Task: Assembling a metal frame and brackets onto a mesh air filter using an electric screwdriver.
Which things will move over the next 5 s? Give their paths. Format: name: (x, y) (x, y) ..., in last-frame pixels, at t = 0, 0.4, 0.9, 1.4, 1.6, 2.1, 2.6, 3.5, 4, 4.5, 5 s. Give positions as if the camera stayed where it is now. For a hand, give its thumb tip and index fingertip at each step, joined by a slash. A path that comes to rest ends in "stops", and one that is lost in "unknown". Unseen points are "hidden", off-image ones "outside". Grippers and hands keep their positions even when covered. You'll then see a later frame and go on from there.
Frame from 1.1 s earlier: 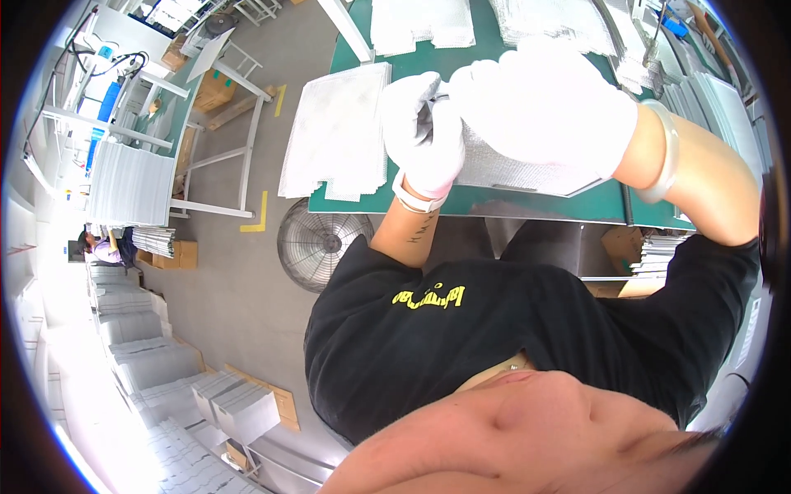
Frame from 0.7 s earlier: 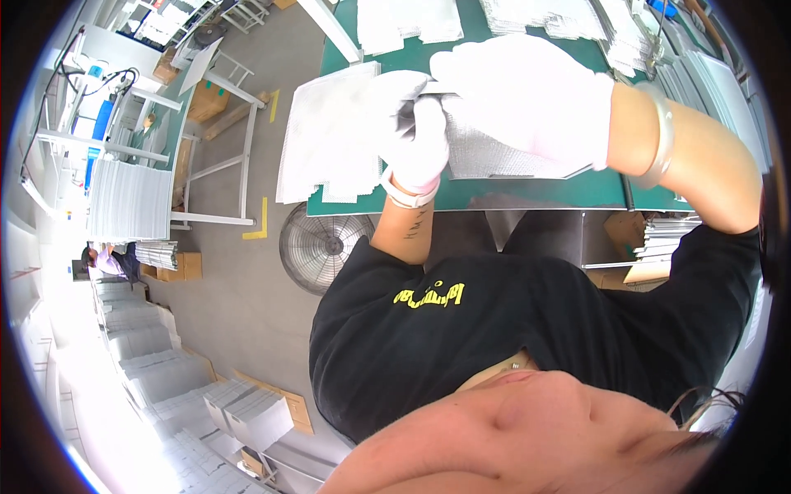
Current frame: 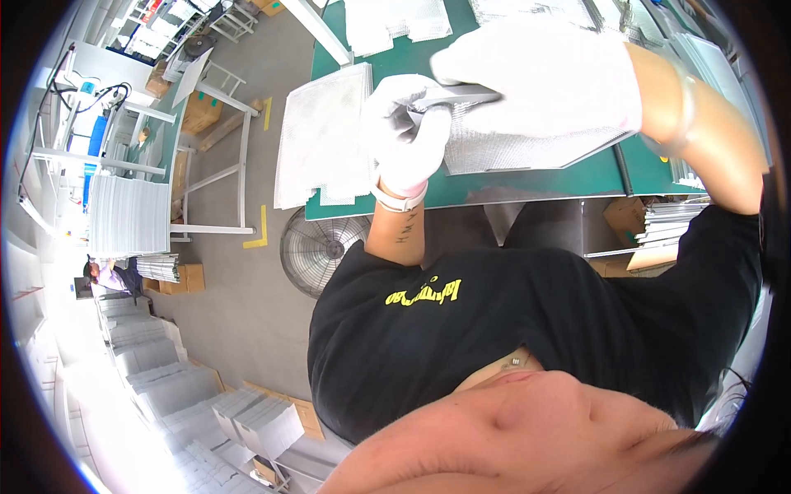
metal-framed mesh air filter: (507, 141) (504, 129) (503, 125) (521, 103) (549, 74) (493, 72) (494, 73) (498, 75) (493, 74) stops
black-handled hammer: (620, 165) (620, 165) (620, 165) (620, 165) (622, 134) (678, 168) (652, 144) (649, 131) (626, 134) stops
electric screwdriver with gray screw feeder: hidden hidden hidden hidden hidden hidden hidden hidden hidden (589, 32) (567, 7)
left hand: (436, 105)/(417, 87) (431, 100)/(420, 85) (428, 94)/(416, 71) (404, 63)/(395, 39) (510, 35)/outside (580, 78)/(581, 71) (589, 95)/(584, 77) (606, 89)/(600, 61) (605, 88)/(598, 78) (604, 80)/(595, 78) (605, 89)/(596, 88)
right hand: (497, 137)/(467, 93) (548, 104)/(535, 73) (551, 96)/(525, 66) (638, 109)/(639, 91) (607, 151)/(614, 139) (634, 171)/(619, 157) (619, 162)/(605, 151) (648, 160)/(641, 120) unknown

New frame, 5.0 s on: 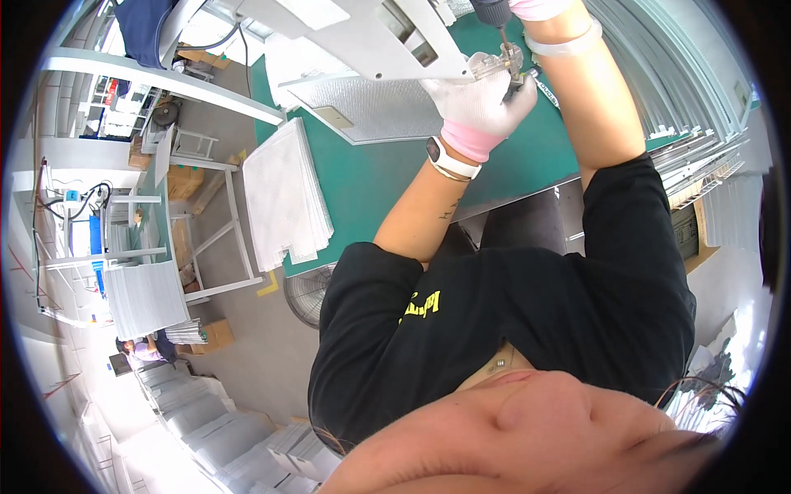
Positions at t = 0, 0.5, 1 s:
metal-framed mesh air filter: (386, 109) (363, 128) (393, 104)
electric screwdriver with gray screw feeder: (395, 35) (378, 53) (435, 20)
left hand: (523, 79)/(512, 83) (529, 90)/(520, 83) (521, 82)/(519, 68)

